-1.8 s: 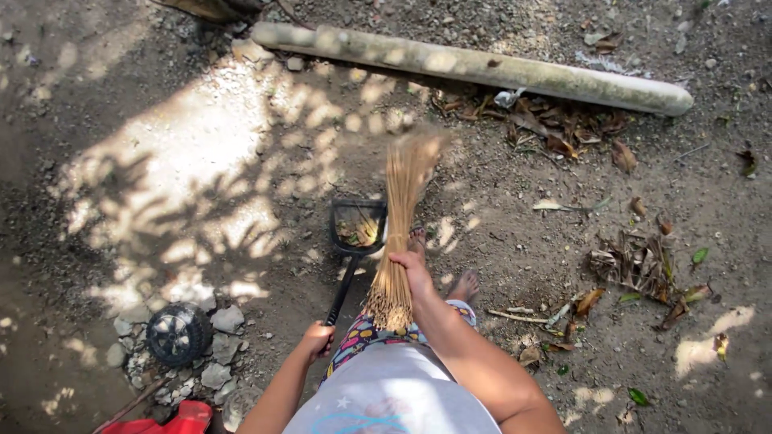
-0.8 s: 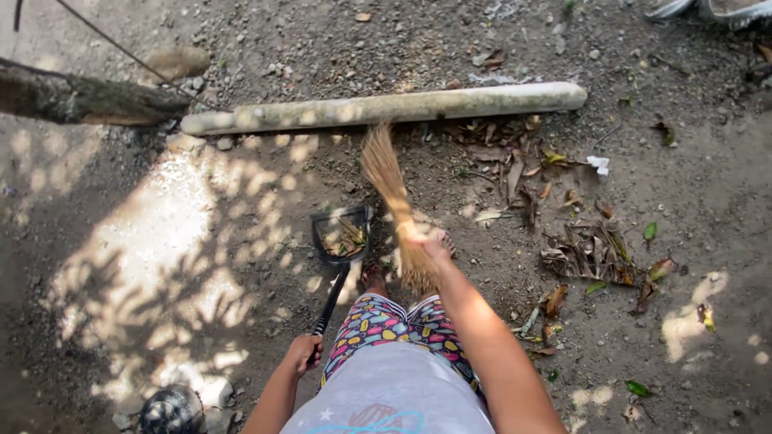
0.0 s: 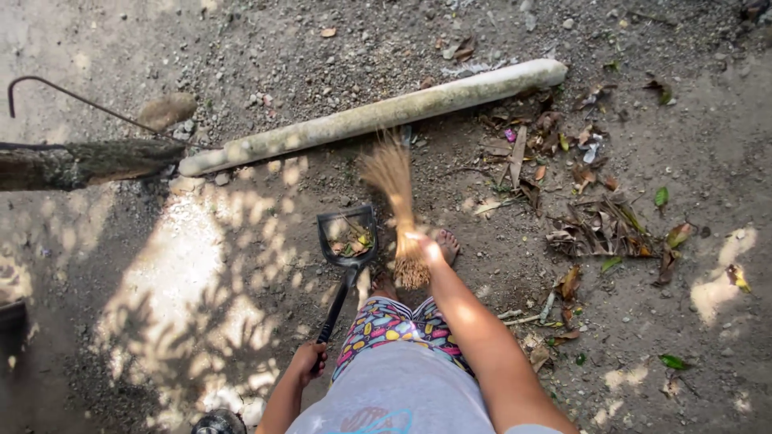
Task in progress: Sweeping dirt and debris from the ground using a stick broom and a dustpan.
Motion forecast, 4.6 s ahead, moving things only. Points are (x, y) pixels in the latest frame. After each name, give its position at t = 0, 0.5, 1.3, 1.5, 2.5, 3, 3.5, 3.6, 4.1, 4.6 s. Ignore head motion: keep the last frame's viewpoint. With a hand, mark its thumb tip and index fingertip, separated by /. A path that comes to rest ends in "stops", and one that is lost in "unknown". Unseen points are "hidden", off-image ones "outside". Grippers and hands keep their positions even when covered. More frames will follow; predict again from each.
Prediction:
stick broom: (402, 211) (435, 207) (480, 251) (552, 255) (536, 271) (512, 187) (484, 191) (491, 178) (556, 196) (614, 210)
black long-handled dustpan: (349, 247) (341, 251) (364, 235) (370, 227) (367, 215) (370, 196) (386, 174) (389, 169) (403, 148) (423, 142)
left hand: (326, 343)/(324, 348) (325, 346)/(325, 354) (338, 320)/(337, 327) (340, 318)/(338, 323) (342, 296)/(341, 303) (338, 270)/(336, 278) (346, 245)/(342, 253) (349, 242)/(346, 248) (376, 231)/(374, 238) (394, 228)/(393, 236)
right hand: (410, 237)/(399, 246) (446, 229)/(435, 236) (489, 281)/(479, 292) (537, 279)/(527, 292) (526, 294)/(516, 294) (504, 212)/(494, 220) (502, 222)/(490, 221) (504, 209)/(493, 210) (570, 229)/(554, 226) (599, 238)/(592, 240)

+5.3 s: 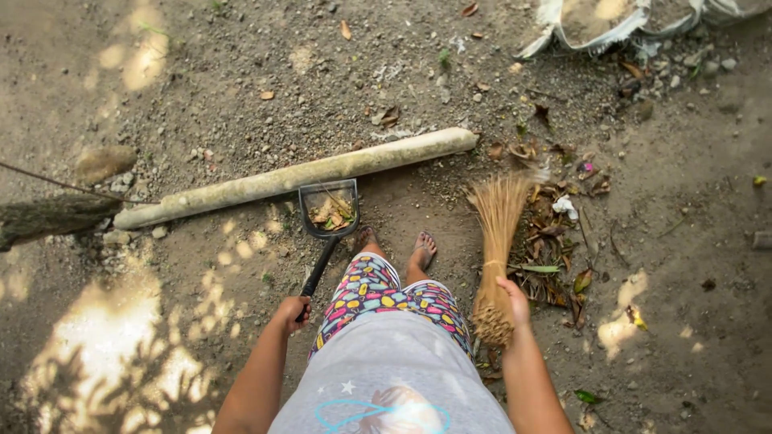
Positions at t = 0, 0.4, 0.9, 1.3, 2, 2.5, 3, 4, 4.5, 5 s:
stick broom: (496, 256) (349, 184) (361, 143) (229, 127) (245, 121) (394, 93) (300, 22) outside outside outside
black long-handled dustpan: (329, 218) (309, 210) (289, 193) (264, 197) (261, 207) (267, 167) (264, 112) outside outside outside
left hand: (310, 296)/(309, 304) (301, 299)/(299, 305) (279, 285)/(278, 288) (267, 289)/(266, 290) (266, 292)/(265, 294) (250, 268)/(248, 270) (253, 199)/(252, 204) (185, 56)/(181, 61) (166, 1)/(164, 2) outside
right hand: (499, 277)/(485, 279) (369, 211)/(362, 206) (354, 165)/(351, 170) (240, 155)/(245, 154) (254, 139)/(256, 145) (394, 109)/(385, 119) (308, 38)/(302, 52) outside outside outside

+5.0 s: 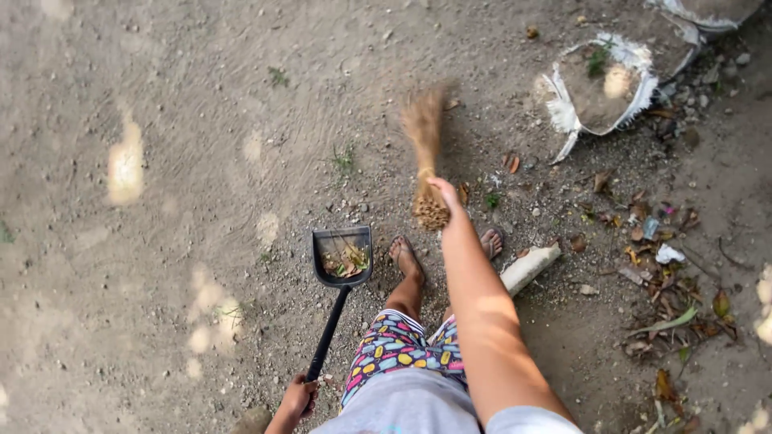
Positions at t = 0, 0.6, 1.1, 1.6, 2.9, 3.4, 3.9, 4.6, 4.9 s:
stick broom: (426, 159) (445, 266) (589, 280) (602, 288) (638, 279) (633, 295) (580, 230) (629, 148) (571, 126)
black long-handled dustpan: (343, 266) (369, 255) (424, 229) (466, 206) (518, 179) (510, 151) (485, 110) (474, 21) (480, 33)
left hand: (318, 378)/(315, 378) (345, 338)/(340, 346) (392, 300)/(389, 309) (417, 278)/(415, 289) (455, 257)/(454, 266) (458, 233)/(460, 245) (446, 177)/(445, 185) (434, 109)/(432, 118) (459, 97)/(455, 107)
right hand: (426, 180)/(417, 190) (464, 284)/(454, 291) (587, 297)/(573, 299) (610, 307)/(590, 310) (626, 316)/(611, 316) (626, 319)/(610, 319) (597, 268)/(584, 261) (619, 187)/(611, 185) (579, 154)/(562, 159)

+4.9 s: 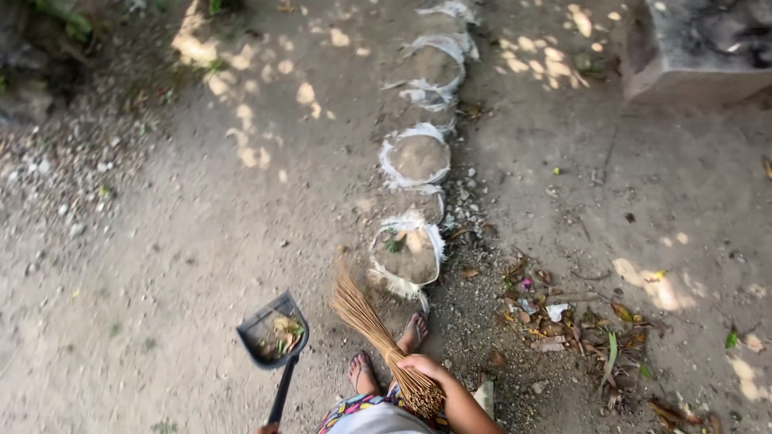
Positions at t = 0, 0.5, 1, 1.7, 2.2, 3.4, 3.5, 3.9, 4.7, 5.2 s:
stick broom: (382, 344) (496, 294) (469, 306) (451, 321) (455, 311) (467, 320) (467, 319) (530, 386) (492, 426) outside
black long-handled dustpan: (275, 338) (309, 294) (349, 231) (357, 236) (355, 213) (359, 220) (369, 207) (432, 180) (361, 367) (373, 368)
left hand: (291, 391)/(291, 405) (295, 362)/(294, 366) (312, 300)/(316, 305) (321, 284)/(322, 289) (307, 285)/(319, 287) (309, 254)/(320, 263) (318, 240)/(328, 249) (372, 231)/(379, 237) (328, 423)/(329, 428) outside
right hand: (401, 363)/(396, 369) (522, 328)/(506, 331) (478, 358)/(482, 342) (440, 342)/(444, 330) (439, 334)/(456, 312) (443, 334)/(467, 316) (444, 344)/(468, 334) (529, 425)/(514, 415) outside outside

